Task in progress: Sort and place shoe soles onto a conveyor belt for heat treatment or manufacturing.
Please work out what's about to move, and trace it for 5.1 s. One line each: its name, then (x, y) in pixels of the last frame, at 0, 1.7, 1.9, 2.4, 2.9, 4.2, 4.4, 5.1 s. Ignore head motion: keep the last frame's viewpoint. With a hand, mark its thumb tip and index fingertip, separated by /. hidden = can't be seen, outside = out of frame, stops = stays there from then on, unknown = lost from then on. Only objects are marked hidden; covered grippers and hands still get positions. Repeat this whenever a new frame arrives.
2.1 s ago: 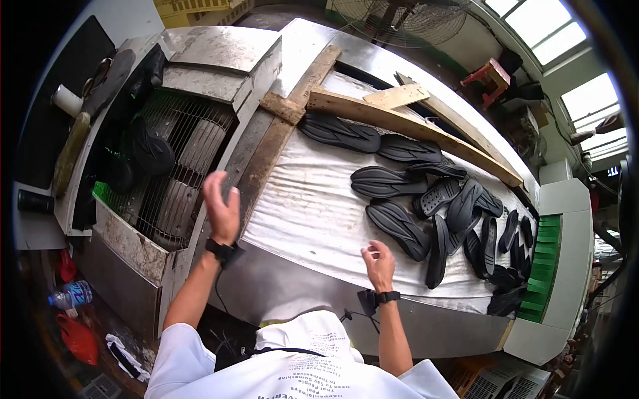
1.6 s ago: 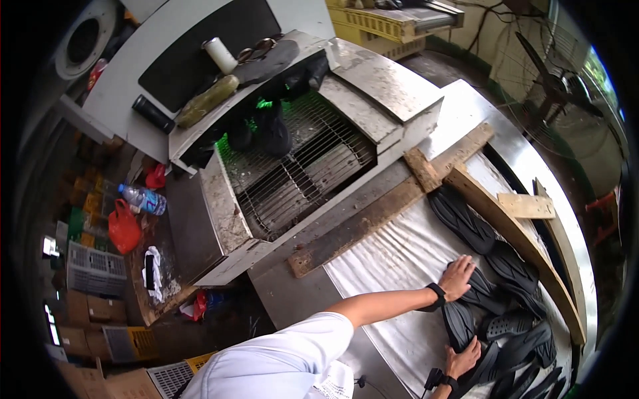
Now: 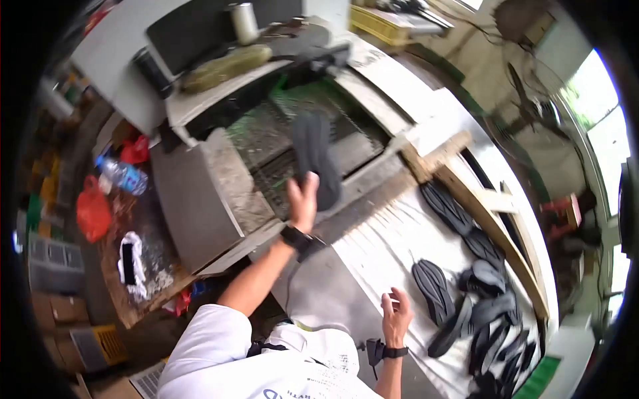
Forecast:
black shoe sole: (432, 291) (435, 293) (428, 289) (371, 265) (295, 152) (256, 111) stops
black shoe sole: (445, 207) (445, 207) (445, 207) (445, 207) (445, 207) (442, 238) (400, 262) (292, 167)
left hand: (312, 174)/(309, 178) (366, 228)/(371, 216) (373, 280)/(377, 269) (381, 282)/(383, 272) (299, 150)/(296, 147) (424, 230)/(421, 224) (387, 242)/(385, 234) (333, 260)/(335, 264)
right hand: (386, 296)/(393, 289) (417, 318)/(444, 325) (410, 306)/(430, 314) (380, 310)/(398, 305) (368, 315)/(375, 312) (428, 314)/(439, 311) (401, 298)/(409, 286) (305, 178)/(319, 176)

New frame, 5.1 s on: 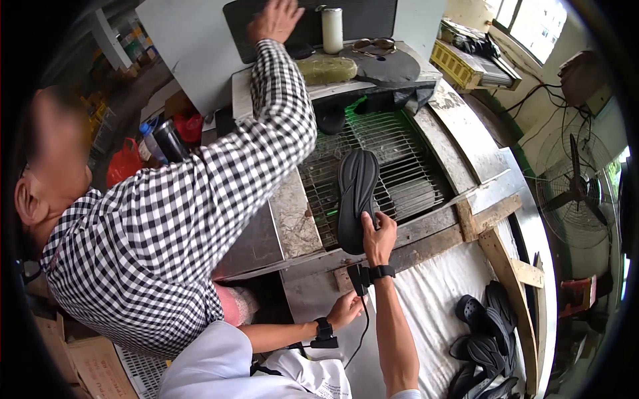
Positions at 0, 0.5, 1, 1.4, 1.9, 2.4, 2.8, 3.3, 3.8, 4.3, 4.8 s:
black shoe sole: (356, 199) (336, 159) (336, 159) (336, 159) (336, 159) hidden hidden hidden hidden hidden hidden
black shoe sole: hidden (488, 357) (488, 357) (488, 357) (488, 357) (488, 357) (488, 357) (488, 357) (488, 357) (488, 357) (485, 339)
left hand: (366, 298)/(365, 302) (372, 325)/(371, 325) (390, 372)/(385, 370) (388, 362)/(383, 358) (369, 345)/(366, 344) (403, 329)/(403, 327) (443, 262)/(440, 253) (418, 284)/(420, 281) (397, 301)/(398, 299) (415, 296)/(417, 293) (450, 276)/(450, 260)
right hand: (366, 214)/(379, 214) (400, 330)/(404, 326) (387, 391)/(387, 388) (401, 380)/(402, 376) (377, 372)/(382, 368) (386, 388)/(389, 387) (397, 370)/(398, 370) outside outside outside/(389, 398) (390, 386)/(394, 384)

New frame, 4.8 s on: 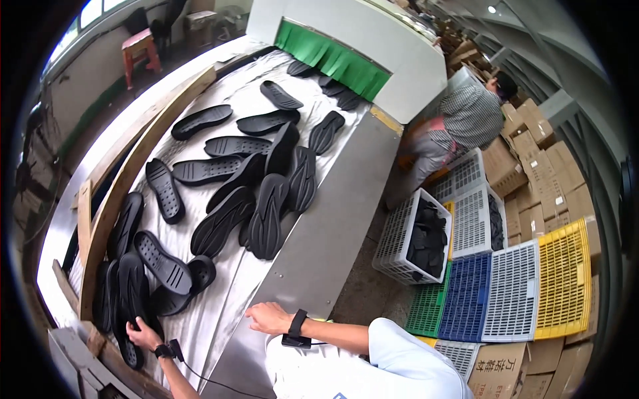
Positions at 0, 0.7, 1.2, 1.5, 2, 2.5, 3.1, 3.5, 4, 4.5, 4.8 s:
black shoe sole: (162, 326) (171, 309) outside outside outside outside hidden hidden hidden hidden hidden
black shoe sole: (134, 291) (142, 281) (154, 371) outside (231, 366) (234, 388) outside (208, 390) (205, 375) outside outside
left hand: (135, 319)/(127, 324) (161, 308)/(149, 311) (190, 377)/(171, 372) (246, 395)/(227, 383) (228, 395)/(221, 398) (243, 382)/(241, 376) outside outside outside outside unknown
right hand: (252, 327)/(249, 316) (249, 319)/(248, 311) (238, 320)/(229, 302) (273, 388)/(227, 370) (262, 352)/(235, 325) (256, 377)/(235, 353) outside outside/(199, 375) (221, 394)/(200, 362) outside/(192, 382) (222, 374)/(209, 356)

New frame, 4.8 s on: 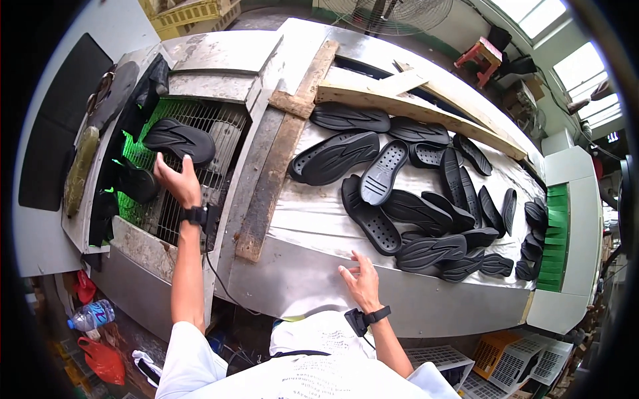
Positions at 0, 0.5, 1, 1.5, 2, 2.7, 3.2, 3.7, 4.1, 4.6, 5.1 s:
black shoe sole: (180, 142) (149, 144) (149, 144) (149, 144) hidden hidden hidden hidden hidden hidden hidden
black shoe sole: (341, 158) (342, 159) (324, 258) (175, 195) (120, 179) (120, 179) (120, 179) (120, 179) hidden hidden hidden
black shoe sole: (308, 162) (308, 162) (308, 162) (308, 162) (308, 160) (246, 176) (167, 161) stops
black shoe sole: (384, 172) (384, 172) (384, 172) (384, 172) (384, 172) (384, 172) (384, 172) (326, 172) (325, 189) (166, 158) (129, 155)
black shoe sole: (371, 216) (371, 216) (371, 216) (371, 216) (371, 216) (371, 216) (371, 216) (371, 216) (371, 216) (315, 207) (317, 210)
left hand: (189, 156)/(165, 153) (327, 175)/(315, 155) (307, 251)/(308, 221) (182, 209)/(173, 203) (308, 202)/(296, 174) (253, 242)/(249, 224) (274, 241)/(268, 231) (309, 194)/(296, 180) (283, 239)/(274, 211) (178, 174)/(169, 171) (292, 249)/(281, 238)
right hand: (340, 269)/(353, 251) (359, 263)/(368, 247) (346, 274)/(354, 242) (284, 244)/(291, 226) (335, 270)/(340, 261) (274, 231)/(274, 221) (248, 206)/(257, 185) (360, 248)/(373, 227) (326, 226)/(331, 211) (318, 242)/(336, 219) (310, 239)/(316, 223)

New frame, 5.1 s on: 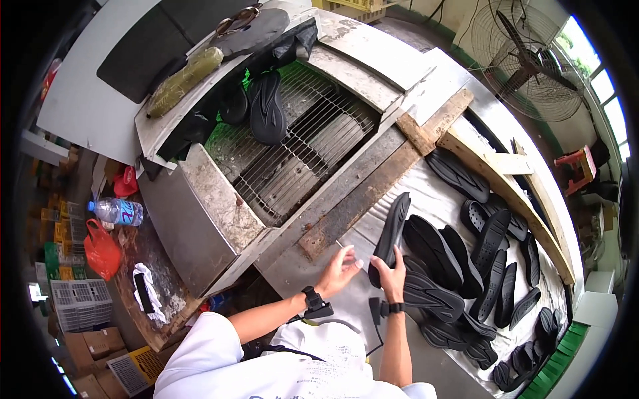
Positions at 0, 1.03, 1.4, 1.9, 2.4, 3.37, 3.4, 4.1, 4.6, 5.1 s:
black shoe sole: (389, 237) (256, 103) (256, 103) (256, 103) hidden hidden hidden hidden hidden hidden
black shoe sole: (432, 251) (421, 237) (439, 234) (399, 204) (269, 124) (269, 124) (269, 124) (269, 124) hidden hidden
black shoe sole: (463, 260) (445, 236) (450, 253) (458, 262) (411, 263) (290, 117) (290, 117) (290, 117) (290, 117) hidden
black shoe sole: (431, 296) (431, 296) (431, 296) (431, 296) (431, 296) (381, 248) (386, 248) (273, 170) (255, 145) (255, 145)
black shoe sole: hidden hidden hidden hidden hidden (409, 278) (409, 278) (376, 251) (387, 238) (301, 119)
left hand: (359, 262)/(352, 246) (396, 251)/(381, 236) (428, 245)/(420, 236) (379, 216)/(374, 205) (346, 213)/(338, 190) (363, 268)/(356, 251) (367, 274)/(358, 258) (272, 165)/(257, 169) (379, 278)/(370, 252) (295, 125)/(275, 113)
right hand: (376, 261)/(386, 250) (429, 258)/(453, 243) (440, 257)/(445, 264) (468, 257)/(459, 264) (435, 252)/(424, 263) (370, 278)/(400, 258) (371, 276)/(402, 259) (383, 286)/(404, 255) (375, 279)/(406, 255) (405, 298)/(424, 286)

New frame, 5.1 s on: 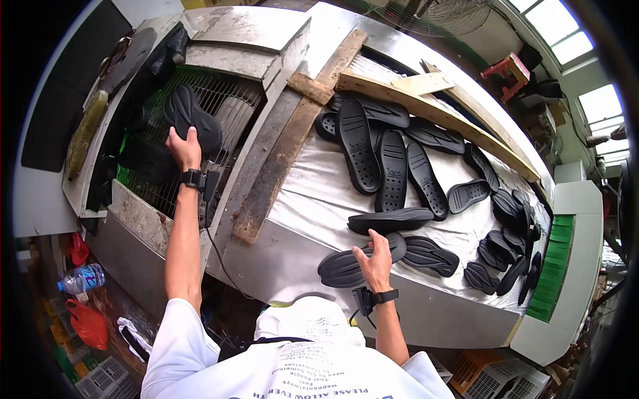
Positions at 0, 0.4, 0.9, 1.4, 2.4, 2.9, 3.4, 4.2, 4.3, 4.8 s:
black shoe sole: (193, 120) (167, 122) (167, 122) (167, 122) hidden hidden hidden hidden hidden hidden
black shoe sole: (359, 261) (360, 259) (364, 261) (298, 206) (156, 155) (156, 155) (156, 155) hidden hidden hidden
black shoe sole: (390, 219) (390, 219) (390, 219) (390, 219) (375, 207) (324, 218) (189, 122) (160, 115) stops
black shoe sole: (357, 145) (357, 145) (357, 145) (357, 145) (357, 145) (357, 145) (357, 145) (360, 158) (359, 172) (325, 220)
black shoe sole: (391, 171) (391, 171) (391, 171) (391, 171) (391, 171) (391, 171) (391, 171) (387, 168) (385, 177) (351, 204)
left hand: (192, 127)/(171, 125) (337, 233)/(333, 214) (352, 276)/(354, 254) (281, 253)/(279, 241) (346, 215)/(345, 197) (296, 222)/(277, 192) (193, 135)/(176, 130) (337, 170)/(346, 177) (342, 188)/(348, 189) (327, 238)/(330, 226)
right hand: (357, 249)/(372, 230) (386, 254)/(402, 249) (390, 261)/(400, 243) (339, 210)/(336, 201) (399, 261)/(404, 256) (339, 243)/(344, 234) (324, 234)/(333, 224) (378, 199)/(387, 193) (375, 211)/(387, 201) (356, 237)/(372, 220)

